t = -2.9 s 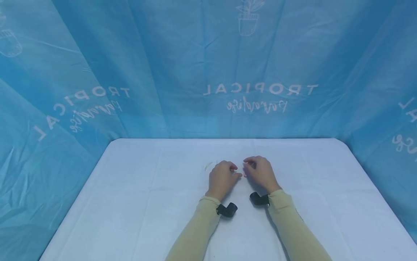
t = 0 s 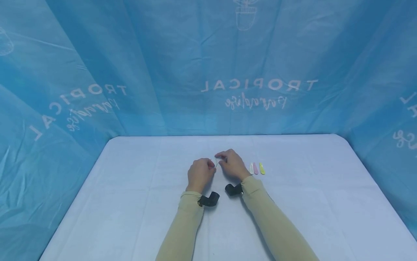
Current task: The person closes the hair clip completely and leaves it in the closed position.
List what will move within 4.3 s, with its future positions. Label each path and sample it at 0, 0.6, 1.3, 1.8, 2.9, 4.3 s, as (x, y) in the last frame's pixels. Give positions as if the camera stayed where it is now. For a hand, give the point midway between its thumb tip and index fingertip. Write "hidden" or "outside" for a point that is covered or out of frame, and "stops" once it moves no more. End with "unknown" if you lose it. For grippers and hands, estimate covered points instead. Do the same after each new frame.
right hand: (219, 159) (219, 160) (218, 160) (219, 160) (223, 158) (228, 161)

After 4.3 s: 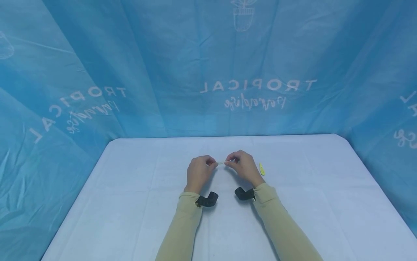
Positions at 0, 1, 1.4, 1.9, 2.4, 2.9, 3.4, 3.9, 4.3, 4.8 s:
white snap hair clip: (221, 163) (222, 161) (223, 162) (224, 162) (224, 160) (224, 159) (226, 159) (227, 159) (229, 160) (232, 162)
left hand: (217, 164) (218, 161) (219, 161) (220, 162) (219, 162) (220, 162) (222, 162) (224, 164) (226, 164) (230, 166)
right hand: (227, 162) (228, 161) (229, 161) (229, 161) (229, 160) (230, 158) (232, 157) (233, 156) stops

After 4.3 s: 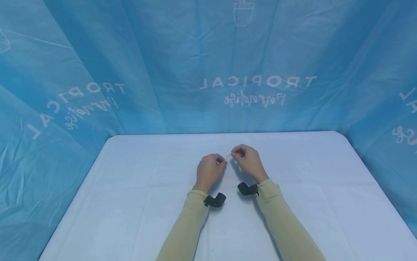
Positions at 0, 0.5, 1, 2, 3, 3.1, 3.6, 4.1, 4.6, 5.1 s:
white snap hair clip: (229, 157) (231, 159) (233, 161) (236, 163) stops
left hand: (226, 161) (229, 163) (232, 165) (237, 167) (237, 169) (237, 169) (237, 169) (236, 168) (231, 164) (223, 160)

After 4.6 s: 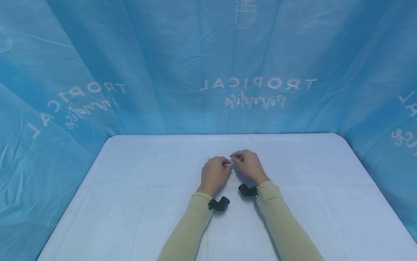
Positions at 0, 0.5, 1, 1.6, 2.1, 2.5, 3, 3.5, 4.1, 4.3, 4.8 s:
left hand: (232, 165) (223, 161) (214, 159) (207, 159) (204, 161) (204, 163) (203, 165) (204, 164) (205, 164) stops
right hand: (233, 157) (227, 158) (219, 159) (212, 158) (211, 157) (211, 157) (211, 159) (211, 159) (211, 160) (211, 160) (213, 157)

